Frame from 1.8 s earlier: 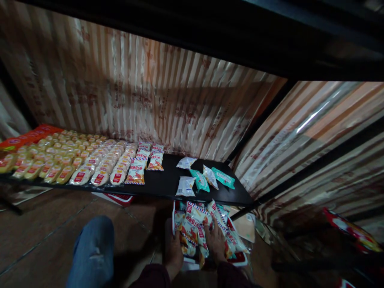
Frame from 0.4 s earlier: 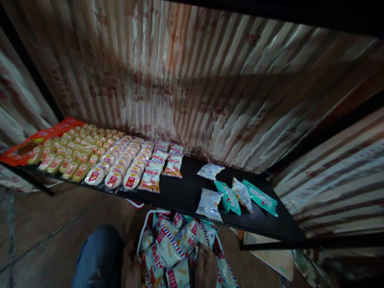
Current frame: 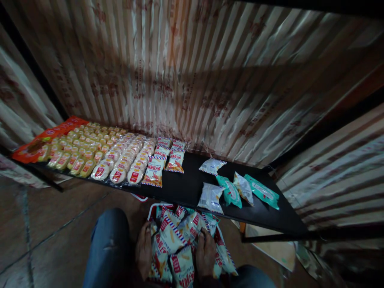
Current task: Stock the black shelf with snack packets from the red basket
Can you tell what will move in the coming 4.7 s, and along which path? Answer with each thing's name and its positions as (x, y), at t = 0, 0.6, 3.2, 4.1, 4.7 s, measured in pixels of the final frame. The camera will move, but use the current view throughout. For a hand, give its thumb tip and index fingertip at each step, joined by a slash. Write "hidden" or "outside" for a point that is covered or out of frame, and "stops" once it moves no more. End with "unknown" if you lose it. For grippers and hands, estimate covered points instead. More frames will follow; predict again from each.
snack packet with striped edges: (170, 236) (170, 236) (181, 231) (185, 216) (177, 215)
left hand: (147, 234)/(150, 226) (155, 238)/(155, 223) (175, 219)/(176, 220) (176, 229)/(179, 220) (178, 222)/(174, 210)

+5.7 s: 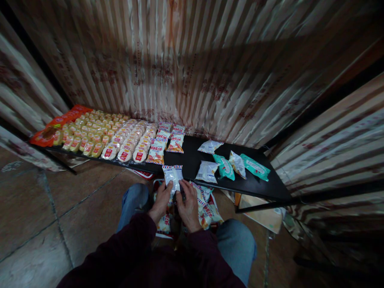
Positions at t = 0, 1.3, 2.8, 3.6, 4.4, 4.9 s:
snack packet with striped edges: (173, 180) (182, 171) (179, 153) (177, 148) stops
left hand: (174, 180)/(175, 179) (175, 181)/(175, 176) (173, 163)/(173, 154) (175, 158)/(173, 149) (177, 158)/(175, 148) (178, 157)/(178, 147)
right hand: (179, 191)/(179, 181) (183, 182)/(188, 173) (182, 158)/(185, 154) (180, 155)/(182, 151) (181, 155)/(182, 150) (185, 147)/(186, 146)

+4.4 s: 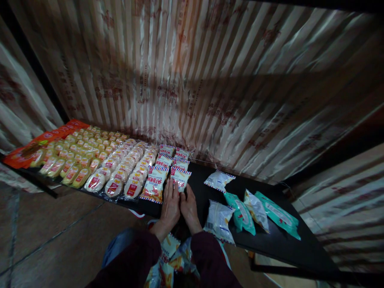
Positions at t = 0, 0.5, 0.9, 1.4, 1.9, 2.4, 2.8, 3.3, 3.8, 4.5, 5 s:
left hand: (178, 196)/(177, 182) (179, 194)/(180, 181) (179, 193)/(179, 180) (180, 193)/(181, 179) (180, 192)/(180, 178) (175, 191)/(177, 178) (166, 188)/(165, 174) (165, 185)/(162, 173) (164, 185)/(162, 172) (175, 249)/(182, 235) (180, 276)/(186, 246)
right hand: (183, 192)/(184, 183) (188, 181)/(190, 178) (190, 173)/(184, 172) (198, 168)/(192, 166) (198, 165)/(194, 164) (192, 175)/(188, 169) (177, 160)/(175, 156) (171, 153)/(172, 153) (181, 156)/(179, 155) (195, 242)/(195, 227) (199, 259)/(198, 242)

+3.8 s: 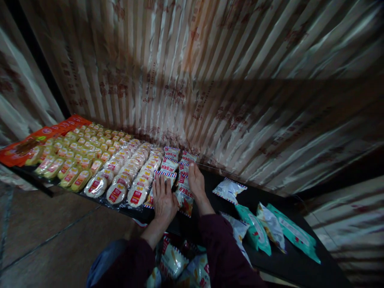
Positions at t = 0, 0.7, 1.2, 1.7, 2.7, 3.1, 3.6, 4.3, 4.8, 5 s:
snack packet with striped edges: hidden hidden (199, 277) (197, 275) outside outside outside outside outside (191, 287)
left hand: (172, 194)/(170, 179) (184, 271)/(192, 253) outside/(196, 266) (198, 287)/(196, 270) unknown
right hand: (193, 164)/(188, 161) (210, 267)/(207, 246) (213, 287)/(209, 262) outside/(211, 262) outside/(214, 266) outside/(213, 268) outside/(213, 270) outside/(212, 272) outside/(207, 277) outside/(206, 279)

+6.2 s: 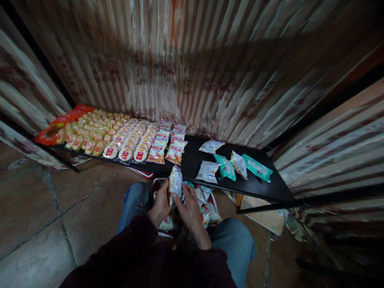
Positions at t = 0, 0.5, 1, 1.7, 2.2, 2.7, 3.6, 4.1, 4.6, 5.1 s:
snack packet with striped edges: (175, 185) (181, 185) (186, 183) (183, 181) (179, 169) (178, 158) stops
left hand: (171, 180)/(175, 178) (178, 183)/(176, 178) (179, 184)/(179, 181) (177, 182)/(175, 179) (174, 175)/(171, 170) (174, 167)/(172, 161) (171, 164)/(171, 156) stops
right hand: (175, 194)/(180, 183) (178, 193)/(187, 180) (188, 190)/(192, 180) (183, 186)/(184, 181) (179, 173)/(181, 168) unknown

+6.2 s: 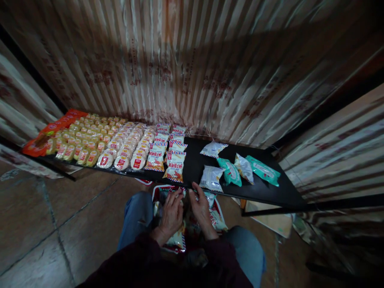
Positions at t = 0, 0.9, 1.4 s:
snack packet with striped edges: hidden (191, 249) (192, 237)
left hand: (180, 204)/(185, 197) (188, 235)/(191, 231) (187, 219)/(187, 218)
right hand: (191, 190)/(192, 183) (206, 226)/(203, 221) (205, 227)/(202, 220)

